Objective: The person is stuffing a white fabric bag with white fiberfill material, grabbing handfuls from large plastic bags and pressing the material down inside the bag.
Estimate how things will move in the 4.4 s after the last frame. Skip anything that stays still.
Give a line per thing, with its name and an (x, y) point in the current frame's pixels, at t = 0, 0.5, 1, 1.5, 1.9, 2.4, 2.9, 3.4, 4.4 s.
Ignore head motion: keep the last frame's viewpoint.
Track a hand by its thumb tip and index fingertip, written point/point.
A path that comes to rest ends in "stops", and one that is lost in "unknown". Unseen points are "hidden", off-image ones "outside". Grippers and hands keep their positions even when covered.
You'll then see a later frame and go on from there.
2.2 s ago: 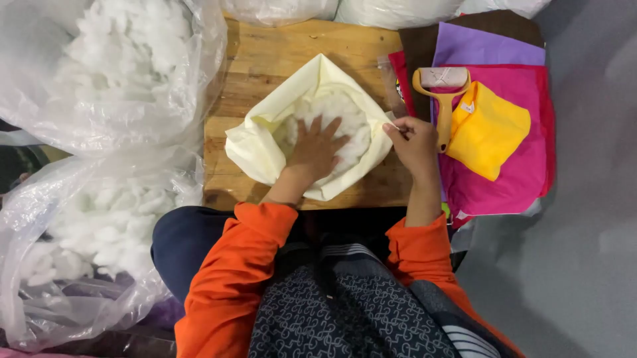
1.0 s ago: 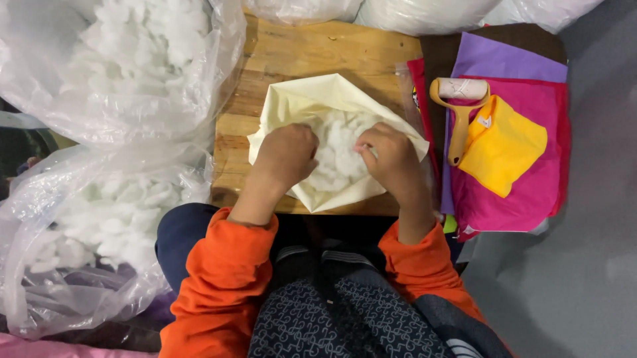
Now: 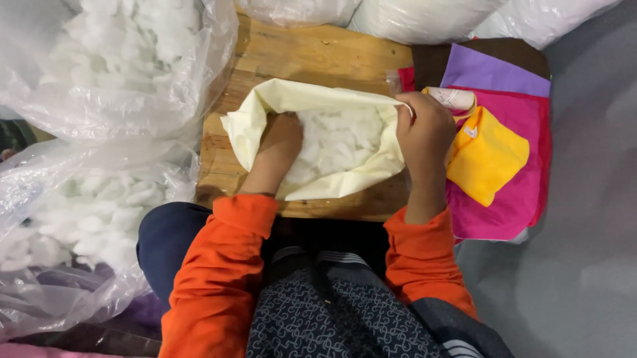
cream white fabric bag: (320, 139) (313, 139) (302, 149) stops
handful of white fiberfill: hidden hidden (97, 22) (143, 24) outside (309, 151) (321, 150) (326, 132) (319, 125)
left hand: (293, 133)/(287, 132) (280, 142)/(279, 137) (134, 72)/(125, 45) (112, 63)/(102, 35) (186, 68)/outside (320, 139)/(305, 123) (294, 154)/(316, 118) (308, 147)/(322, 113) (305, 132)/(319, 99)
right hand: (399, 103)/(396, 98) (303, 156)/(306, 132) (178, 66)/(151, 22) (193, 35)/(184, 35) (151, 14)/(148, 8) (307, 147)/(306, 143) (335, 152)/(328, 140) (322, 142)/(319, 136) (306, 160)/(314, 128)

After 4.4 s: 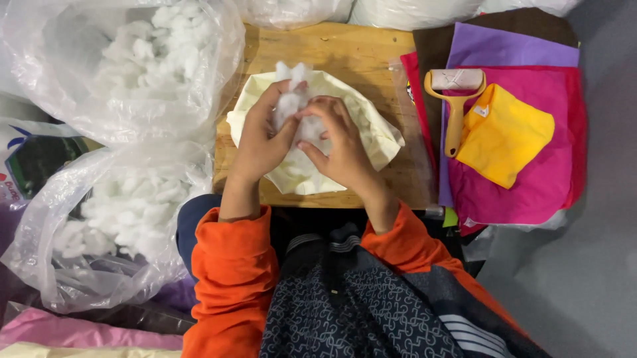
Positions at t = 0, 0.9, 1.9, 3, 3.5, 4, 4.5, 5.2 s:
cream white fabric bag: (315, 134) (316, 130) (329, 128) (333, 117) (348, 121) (348, 129) (341, 135) (332, 148)
handful of white fiberfill: (301, 107) (314, 132) (319, 125) hidden hidden hidden hidden hidden
left hand: (294, 118)/(302, 85) (284, 132)/(285, 123) (295, 134)/(307, 116) (282, 129)/(285, 116) (261, 101)/(257, 93) (212, 103)/(209, 104) (222, 95)/(219, 81) (319, 99)/(316, 97)
right hand: (299, 145)/(300, 112) (347, 127)/(335, 122) (326, 139)/(320, 124) (401, 131)/(402, 123) (461, 120)/(459, 118) (492, 127)/(485, 121) (469, 124)/(468, 115) (346, 170)/(344, 161)

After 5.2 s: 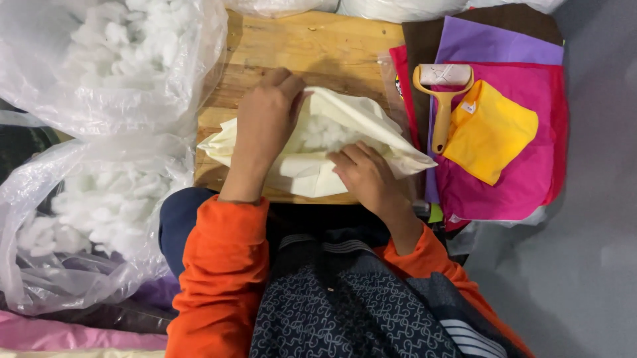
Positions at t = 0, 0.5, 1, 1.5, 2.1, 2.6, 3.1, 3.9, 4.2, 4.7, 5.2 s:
cream white fabric bag: (318, 144) (323, 139) (314, 122) (309, 110) (307, 112) stops
handful of white fiberfill: hidden hidden hidden hidden hidden outside outside outside (277, 104) (261, 77) (276, 77)
left hand: (305, 93)/(301, 92) (334, 117)/(334, 106) (284, 110)/(287, 108) (271, 133)/(270, 103) (287, 154)/(287, 99) (276, 70)/(270, 62) (275, 65)/(269, 53) (247, 79)/outside (313, 101)/(288, 23) (253, 35)/(258, 50) (260, 43)/(266, 49)
right hand: (332, 167)/(330, 158) (326, 147)/(324, 133) (350, 136)/(332, 107) (351, 128)/(330, 77) (331, 143)/(313, 96) outside outside (344, 2)/outside (280, 103)/(258, 78) (297, 112)/(290, 99) (315, 127)/(299, 105)

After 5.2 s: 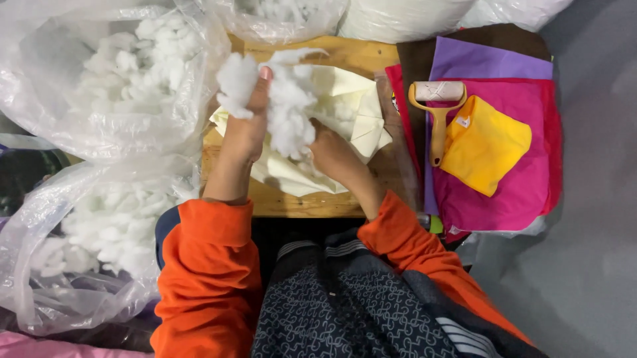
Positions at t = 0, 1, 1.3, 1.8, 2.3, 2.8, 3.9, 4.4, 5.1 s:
cream white fabric bag: (309, 131) (309, 131) (309, 131) (306, 137) (304, 137) (304, 137) (299, 145) (302, 137) (291, 122)
handful of white fiberfill: (279, 99) (310, 118) (311, 111) (316, 140) (312, 131) (330, 128) (320, 130) (328, 135) (298, 122)
small tuft of white fiberfill: hidden hidden hidden hidden (308, 74) (286, 77) (286, 77) (298, 63) hidden
left hand: (264, 69)/(269, 74) (306, 92)/(298, 93) (261, 76)/(258, 84) (283, 138)/(294, 120) (310, 148)/(318, 98) (324, 163)/(303, 71) (295, 149)/(294, 135) (295, 143)/(295, 130) (300, 144)/(304, 112)
right hand: (316, 144)/(301, 123) (324, 128)/(326, 122) (380, 100)/(373, 103) (344, 146)/(325, 127) (317, 148)/(305, 134) (337, 121)/(362, 118) (319, 82)/(280, 70) (312, 69)/(308, 62) (304, 138)/(306, 133)

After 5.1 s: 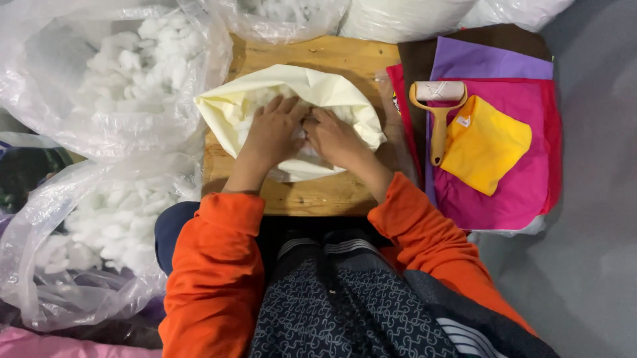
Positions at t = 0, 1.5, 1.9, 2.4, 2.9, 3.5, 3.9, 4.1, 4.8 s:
cream white fabric bag: (294, 121) (330, 127) (332, 119) (334, 111) (345, 146) (344, 162) (355, 157) (359, 135) (374, 125)
handful of white fiberfill: (301, 121) (334, 126) hidden hidden hidden hidden hidden hidden hidden
left hand: (302, 143)/(306, 111) (318, 146)/(320, 107) (262, 94)/(251, 75) (247, 104)/(263, 107) (246, 134)/(270, 129) (242, 157)/(256, 153) (251, 171)/(277, 133) (229, 147)/(246, 132) (162, 81)/(204, 38)
right hand: (307, 138)/(308, 133) (346, 151)/(340, 134) (437, 120)/(437, 111) (406, 131)/(395, 134) (444, 145)/(424, 138) (436, 157)/(447, 160) (460, 160)/(431, 148) (472, 120)/(460, 122) (571, 106)/(554, 52)

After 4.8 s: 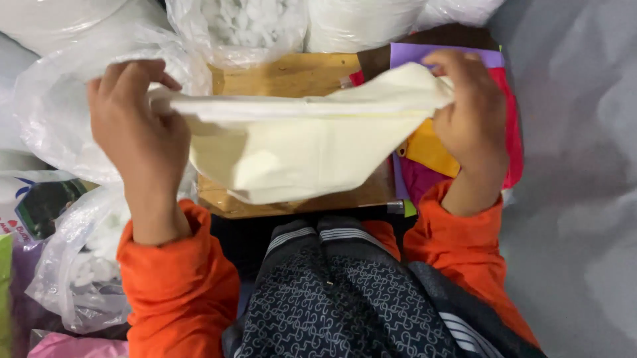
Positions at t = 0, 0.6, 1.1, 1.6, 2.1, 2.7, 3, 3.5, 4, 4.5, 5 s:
cream white fabric bag: (304, 134) (305, 119) (302, 146) (298, 142) (297, 148) (296, 142) (295, 141) (294, 143) (295, 144) (298, 143) (297, 139)
left hand: (146, 123)/(171, 89) (220, 192)/(245, 166) (310, 172)/(310, 144) (306, 174)/(279, 141) (296, 148)/(269, 121) (292, 128)/(274, 101) (292, 126)/(271, 99) (293, 128)/(272, 101) (291, 127)/(268, 101) (290, 126)/(271, 101) (295, 105)/(283, 83)
right hand: (458, 101)/(431, 64) (401, 176)/(385, 167) (319, 153)/(322, 123) (369, 137)/(368, 120) (339, 115)/(343, 86) (287, 117)/(278, 94) (293, 110)/(293, 84) (311, 110)/(312, 84) (331, 76)/(339, 56) (293, 131)/(293, 101) (295, 132)/(295, 103)

